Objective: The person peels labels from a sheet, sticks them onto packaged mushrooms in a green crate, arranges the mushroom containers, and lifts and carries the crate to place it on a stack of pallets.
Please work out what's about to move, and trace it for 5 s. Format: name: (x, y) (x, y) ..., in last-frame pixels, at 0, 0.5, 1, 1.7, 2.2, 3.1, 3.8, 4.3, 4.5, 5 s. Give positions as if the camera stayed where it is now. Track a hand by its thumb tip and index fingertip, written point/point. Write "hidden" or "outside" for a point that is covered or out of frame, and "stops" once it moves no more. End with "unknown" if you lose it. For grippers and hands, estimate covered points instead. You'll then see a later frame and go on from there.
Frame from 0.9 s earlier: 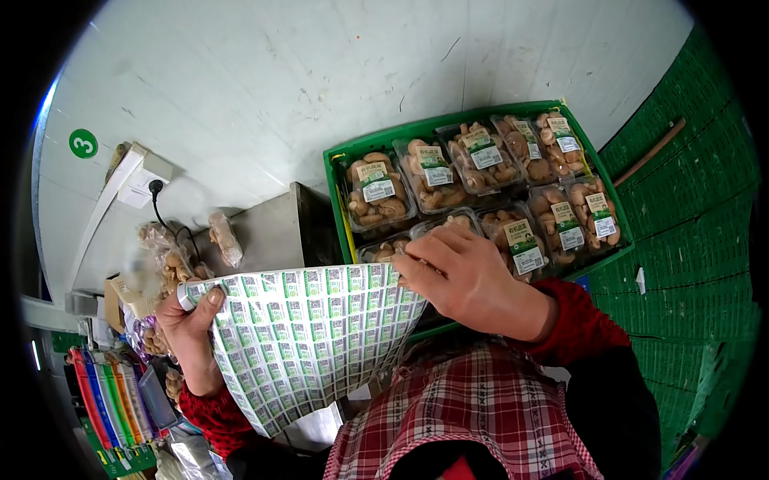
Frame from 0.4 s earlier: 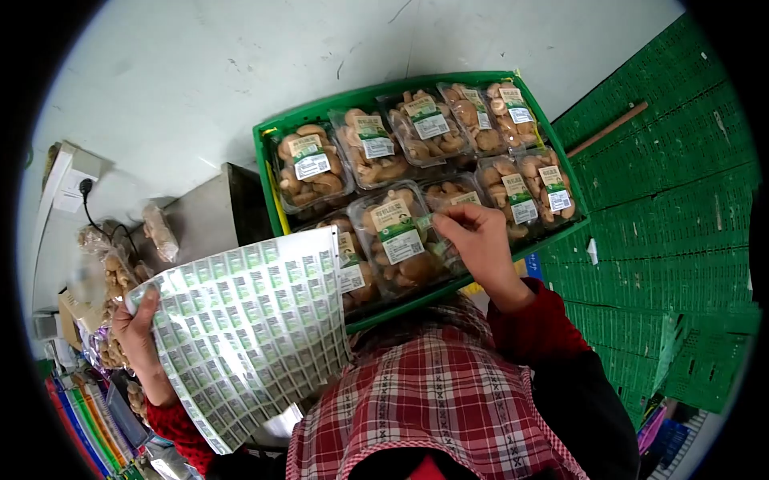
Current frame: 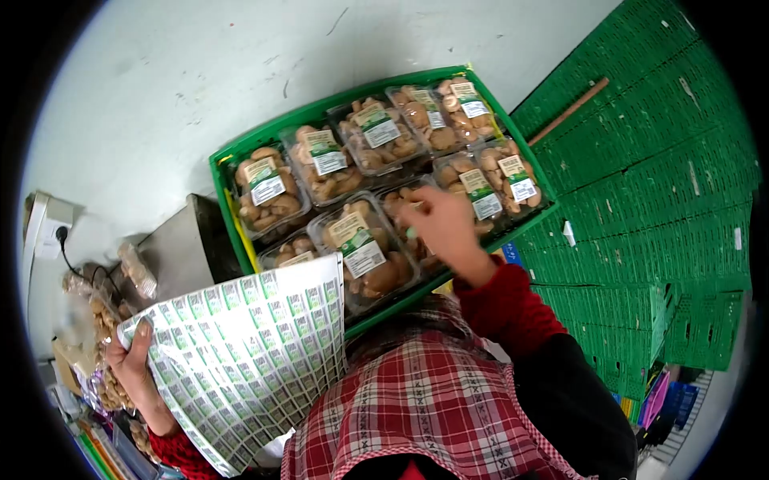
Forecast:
sheet of green and white QR labels: (240, 354) (275, 338) (345, 308) (172, 302) (190, 399) outside outside hidden hidden hidden
green crate of packaged mushrooms: (384, 192) (384, 192) (384, 192) (384, 192) (384, 192) (384, 192) (384, 192) (374, 180) (368, 182) (433, 184)
small QR code sticker: (402, 228) (482, 193) hidden hidden hidden hidden hidden hidden hidden hidden
small QR code sticker: hidden hidden (412, 227) (525, 175) hidden hidden hidden hidden hidden hidden
left hand: (141, 321)/(143, 320) (164, 291)/(166, 291) (235, 243)/(234, 241) (120, 330)/(132, 311) (166, 441)/(160, 434) outside outside (247, 240)/(232, 244) (234, 236)/(245, 253) (340, 163)/(330, 174)
right hand: (401, 209)/(412, 200) (483, 183)/(492, 165) (416, 244)/(409, 211) (527, 173)/(527, 175) (372, 203)/(330, 164) outside (303, 419)/(274, 413) (514, 131)/(513, 126) (500, 112)/(497, 117) (589, 180)/(588, 191)

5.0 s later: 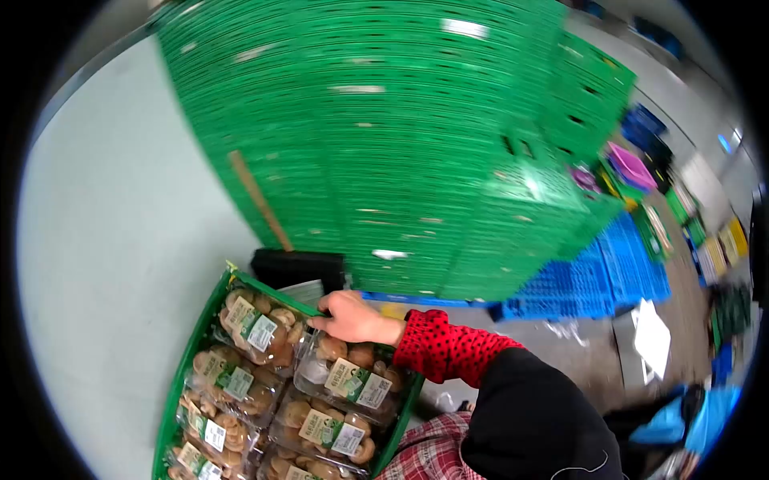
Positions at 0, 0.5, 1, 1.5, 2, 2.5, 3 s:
green crate of packaged mushrooms: (279, 402) (517, 346) (622, 326) (657, 290) (667, 246) (670, 227) (666, 229)
left hand: (221, 472)/(226, 476) (426, 374)/(412, 368) (617, 252)/(613, 250) (668, 213)/(663, 211) (670, 181)/(666, 182) (668, 171)/(663, 170) (666, 183)/(662, 183)
right hand: (314, 325)/(331, 320) (647, 333)/(643, 339) (692, 363)/(688, 369) (704, 330)/(700, 334) (712, 267)/(712, 272) (709, 241)/(709, 243) (699, 240)/(699, 243)

